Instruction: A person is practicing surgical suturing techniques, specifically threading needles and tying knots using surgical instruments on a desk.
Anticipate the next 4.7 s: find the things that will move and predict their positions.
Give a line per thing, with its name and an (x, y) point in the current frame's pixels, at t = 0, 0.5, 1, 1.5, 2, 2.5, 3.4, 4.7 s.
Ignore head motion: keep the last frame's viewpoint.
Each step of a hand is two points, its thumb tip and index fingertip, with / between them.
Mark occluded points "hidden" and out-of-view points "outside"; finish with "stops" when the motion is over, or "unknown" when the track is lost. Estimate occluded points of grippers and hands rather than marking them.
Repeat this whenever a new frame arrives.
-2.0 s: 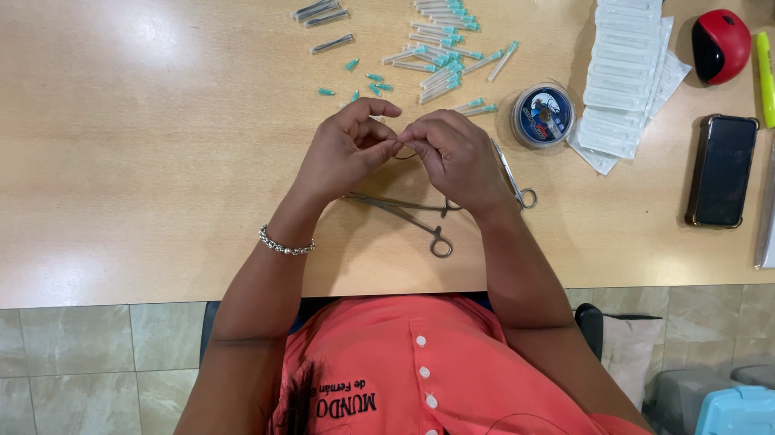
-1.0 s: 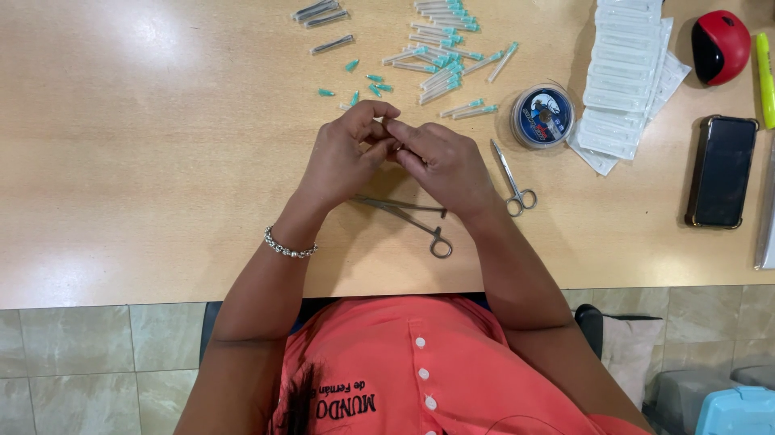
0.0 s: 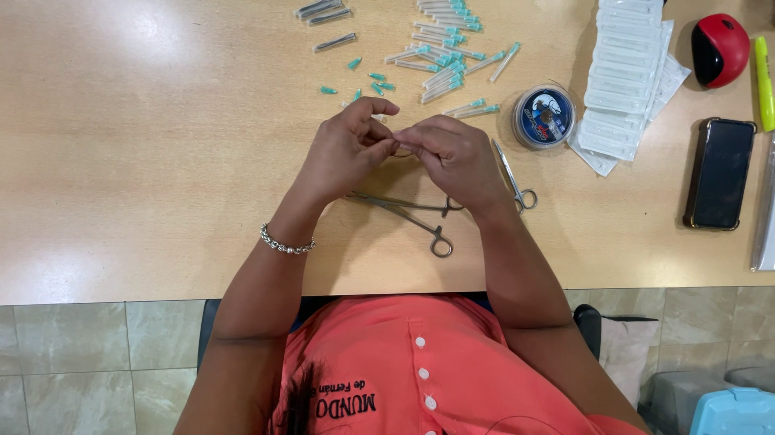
dark suture thread: (402, 152) (409, 146) (404, 140) (399, 140) (393, 137) (415, 130) (501, 92) (419, 120)
left hand: (390, 147)/(397, 113) (401, 146)/(401, 118) (393, 143)/(393, 116) (396, 143)/(398, 117) (390, 145)/(390, 117) (403, 137)/(398, 118) (367, 96)/(373, 90) (385, 112)/(388, 116)
right hand: (401, 141)/(397, 137) (410, 130)/(409, 133) (401, 136)/(404, 126) (397, 149)/(397, 130) (396, 140)/(394, 135) (421, 124)/(422, 125) (515, 88)/(509, 93) (427, 115)/(428, 118)

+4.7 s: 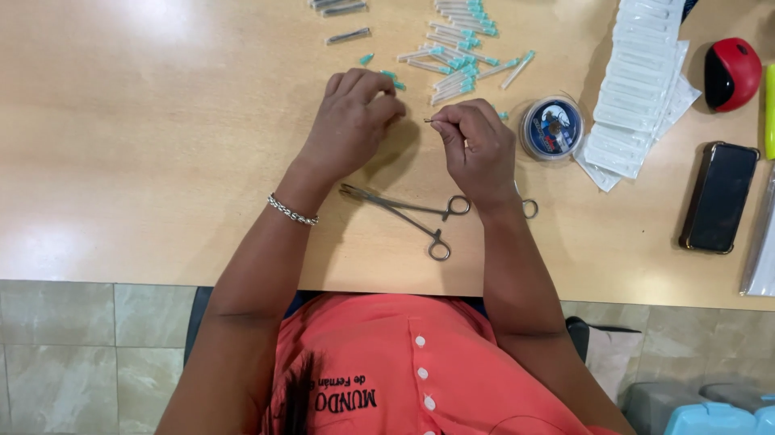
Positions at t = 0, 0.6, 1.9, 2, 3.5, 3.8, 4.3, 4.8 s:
dark suture thread: (429, 120) (427, 122) (423, 122) (424, 121) (421, 135) (418, 139) (418, 138) (418, 131)
left hand: (394, 107)/(397, 111) (400, 109)/(407, 115) (416, 119)/(422, 118) (416, 119)/(422, 117) (412, 141)/(411, 139) (411, 145)/(411, 143) (413, 143)/(413, 140) (405, 138)/(405, 133)
right hand: (437, 115)/(438, 118) (438, 119)/(439, 121) (428, 118)/(431, 118) (426, 119)/(430, 118) (414, 149)/(417, 122) (413, 147)/(414, 130) (411, 142)/(415, 129) (429, 135)/(437, 112)

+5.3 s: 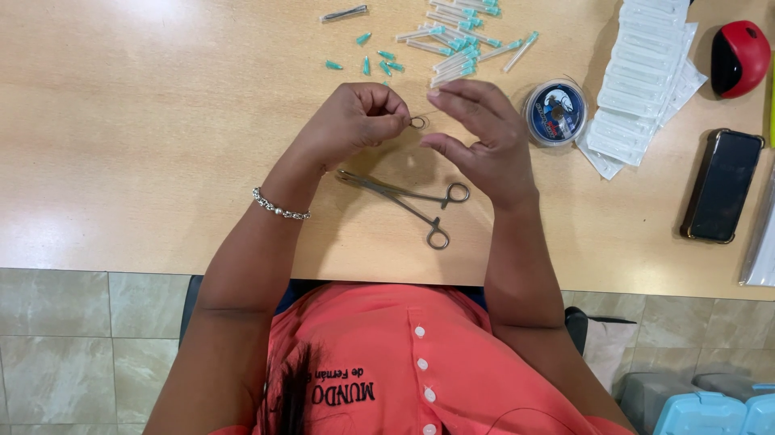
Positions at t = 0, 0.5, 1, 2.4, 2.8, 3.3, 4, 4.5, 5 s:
left hand: (406, 126)/(406, 123) (406, 133)/(408, 131) (407, 133)/(409, 130) (413, 132)/(414, 128) (413, 131)/(414, 128) (418, 128)/(417, 125) (417, 122)/(416, 122) (415, 112)/(421, 117) (415, 119)/(424, 104)
right hand: (417, 133)/(430, 95) (421, 130)/(422, 120) (415, 131)/(416, 117) (416, 129)/(420, 122) (416, 128)/(420, 122) (417, 122)/(421, 117) (419, 120)/(421, 115) (423, 117)/(426, 112) (425, 118)/(429, 108)

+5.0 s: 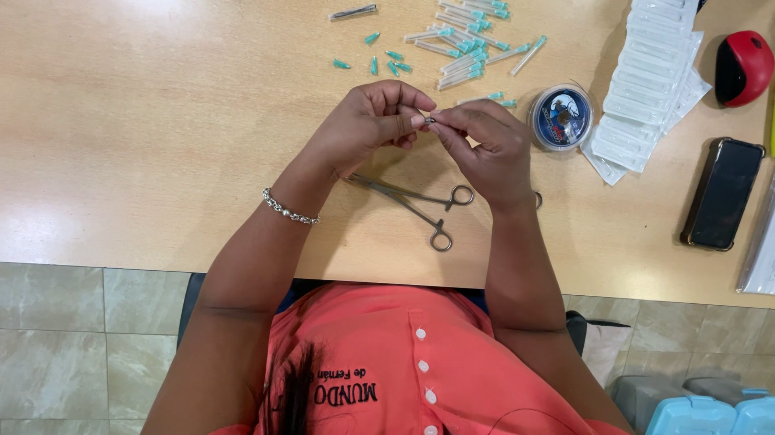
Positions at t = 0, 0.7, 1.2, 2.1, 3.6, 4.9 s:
left hand: (422, 122)/(431, 106) (417, 114)/(431, 113) (420, 114)/(436, 113) (429, 126)/(441, 121) (429, 118)/(439, 112) (427, 123)/(436, 112)
right hand: (433, 121)/(437, 111) (446, 115)/(453, 111) (462, 114)/(457, 104) (441, 114)/(455, 113) (459, 108)/(450, 111) (441, 114)/(441, 116)

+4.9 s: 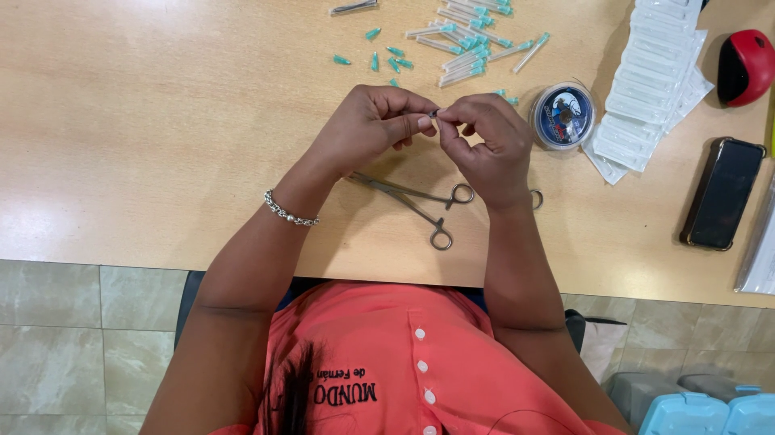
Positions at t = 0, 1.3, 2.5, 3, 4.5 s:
dark suture thread: (434, 114) (437, 118) (432, 118) hidden outside
clear plastic needle cap: (429, 116) hidden hidden hidden outside
left hand: (430, 121)/(439, 110) (436, 120)/(442, 119) (429, 122)/(435, 123) (429, 114)/(435, 115) (361, 27)/(364, 21)
right hand: (443, 112)/(444, 115) (439, 117)/(446, 115) (438, 116)/(439, 114) (436, 116)/(437, 109) (459, 102)/(457, 97)

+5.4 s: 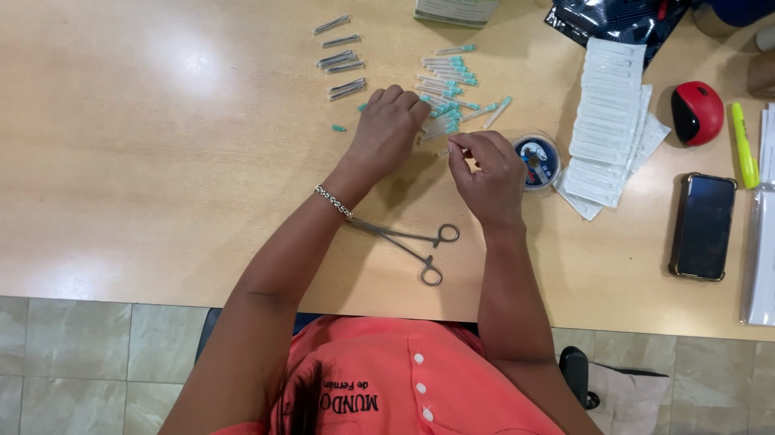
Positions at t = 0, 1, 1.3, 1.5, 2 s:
hypodermic needle with teal hub: (426, 124) (404, 168) (428, 163) (445, 159) (491, 150)
clear plastic needle cap: (420, 135) hidden hidden hidden (375, 148)
left hand: (419, 123)/(419, 116) (398, 183)/(394, 189) (402, 187)/(391, 192) (402, 185)/(389, 192) (362, 156)/(369, 159)
right hand: (453, 141)/(452, 138) (406, 162)/(420, 183) (406, 162)/(420, 184) (409, 163)/(421, 185) (500, 140)/(497, 162)

